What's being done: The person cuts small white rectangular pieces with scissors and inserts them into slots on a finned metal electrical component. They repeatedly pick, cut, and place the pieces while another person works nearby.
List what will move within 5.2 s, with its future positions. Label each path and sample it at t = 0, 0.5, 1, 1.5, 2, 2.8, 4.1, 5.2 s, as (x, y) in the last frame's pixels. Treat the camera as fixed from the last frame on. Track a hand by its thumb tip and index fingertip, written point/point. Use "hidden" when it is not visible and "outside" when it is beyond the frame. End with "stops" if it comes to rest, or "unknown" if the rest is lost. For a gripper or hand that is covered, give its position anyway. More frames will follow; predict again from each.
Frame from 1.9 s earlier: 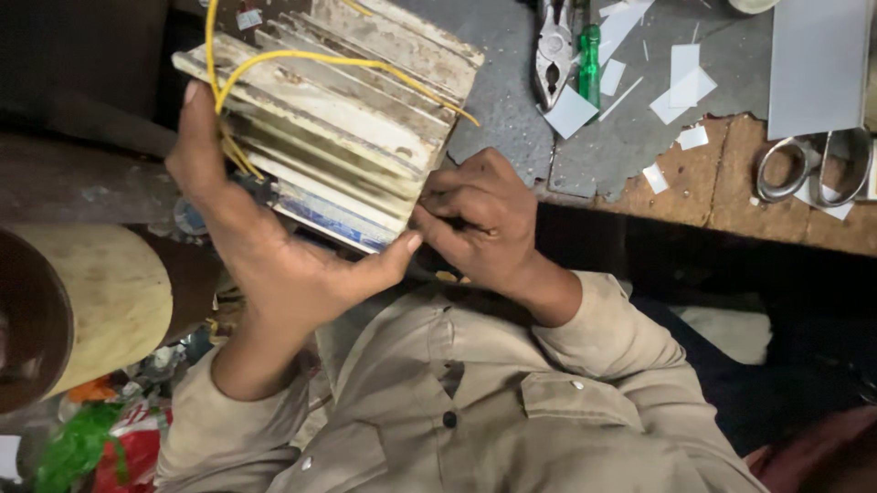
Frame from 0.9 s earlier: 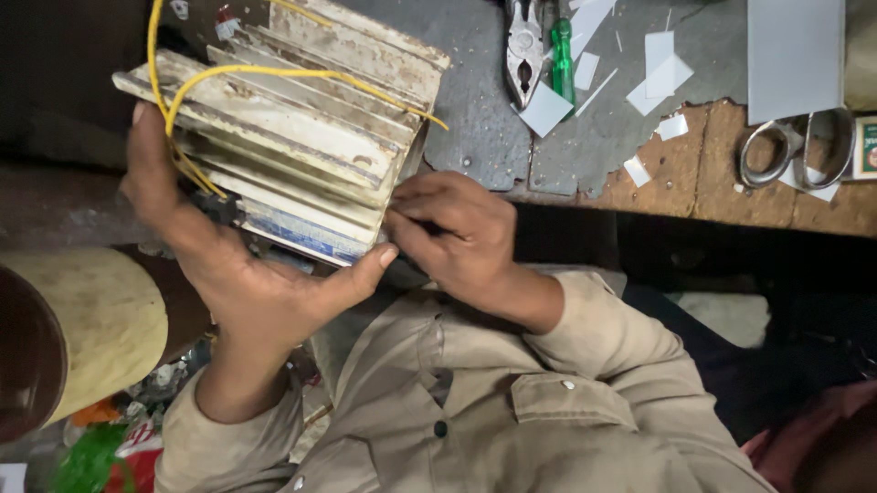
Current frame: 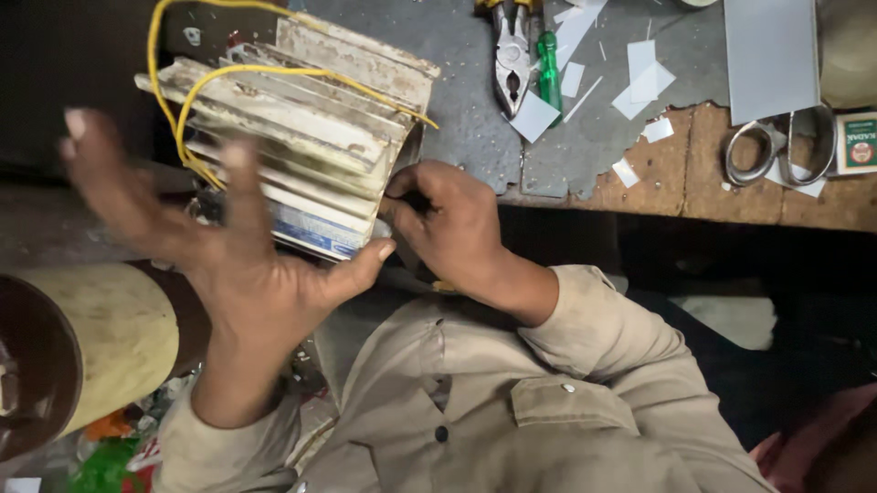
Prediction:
finned metal motor housing with yellow wires: (302, 134) (325, 127) (330, 1) (344, 36) (341, 56) (352, 7) (352, 7) (362, 23)
white rectangular insulation piece: (641, 64) (641, 64) (641, 64) (641, 64) (641, 64) (558, 118) (439, 114) hidden
left hand: (374, 264)/(251, 156) (414, 132)/(332, 97) (326, 27)/(288, 67) (407, 128)/(321, 100) (357, 140)/(311, 37) (468, 130)/(475, 88) (356, 154)/(370, 134) (409, 131)/outside
right hand: (384, 204)/(401, 192) (384, 202)/(399, 192) (463, 161)/(484, 127) (610, 175)/(628, 159) (650, 114)/(673, 85) (596, 134)/(608, 123) (495, 165)/(509, 129) (437, 123)/(458, 130)

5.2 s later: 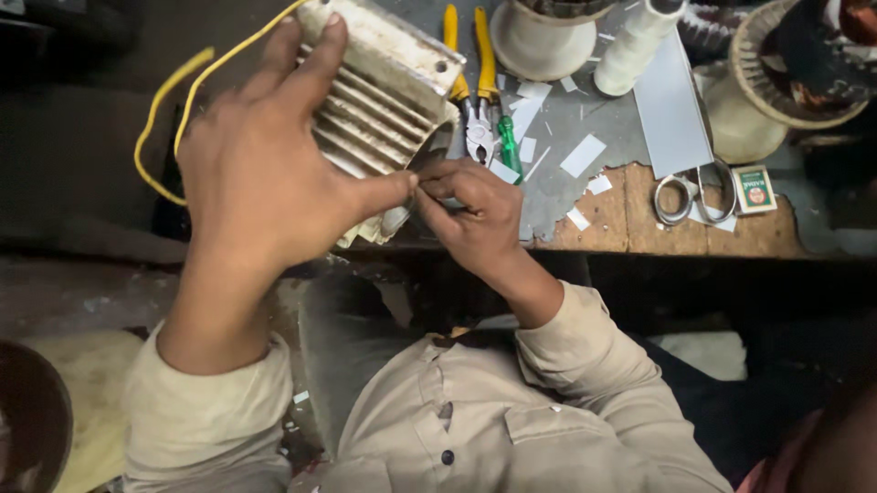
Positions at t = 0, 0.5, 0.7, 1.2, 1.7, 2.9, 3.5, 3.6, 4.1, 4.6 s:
finned metal motor housing with yellow wires: (359, 116) (385, 112) (386, 113) (376, 114) (382, 118) (377, 137) (364, 145) (364, 147) (357, 144) (356, 146)
left hand: (397, 193)/(327, 29) (420, 167)/(363, 44) (413, 163)/(362, 65) (403, 166)/(360, 71) (402, 168)/(347, 81) (376, 180)/(328, 129) (359, 187)/(321, 119) (356, 189)/(320, 121) (352, 193)/(317, 122) (346, 196)/(312, 128)
right hand: (420, 188)/(436, 193) (432, 173)/(448, 183) (417, 189)/(434, 185) (422, 192)/(437, 184) (421, 186)/(434, 170) (432, 224)/(399, 194) (411, 233)/(386, 202) (406, 237)/(385, 203) (391, 240)/(374, 211) (394, 234)/(366, 215)

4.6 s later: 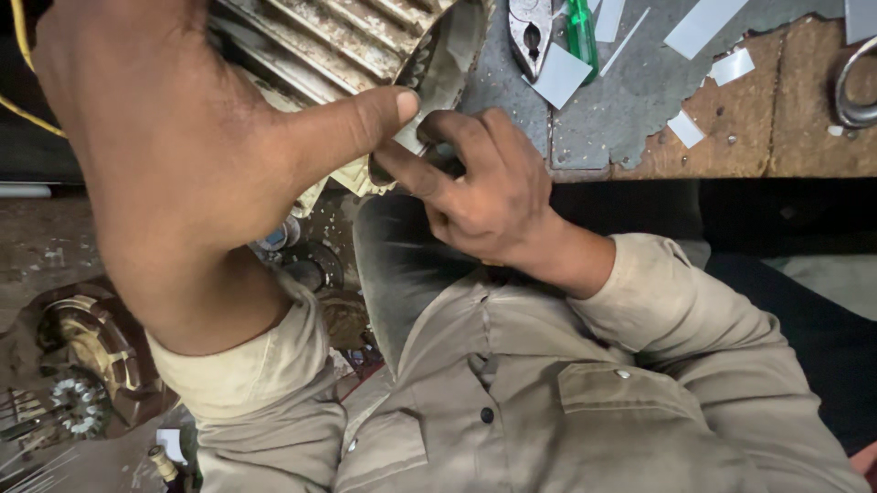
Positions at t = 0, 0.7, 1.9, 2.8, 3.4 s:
finned metal motor housing with yellow wires: (349, 48) (349, 56) (330, 44) stops
left hand: (337, 132)/(255, 36) (333, 138)/(255, 56) (357, 158)/(296, 69) (270, 193)/(221, 135) (270, 187)/(234, 145)
right hand: (423, 165)/(378, 148) (432, 172)/(374, 149) (493, 181)/(487, 123) (632, 101)/(673, 74) (623, 105)/(662, 84)

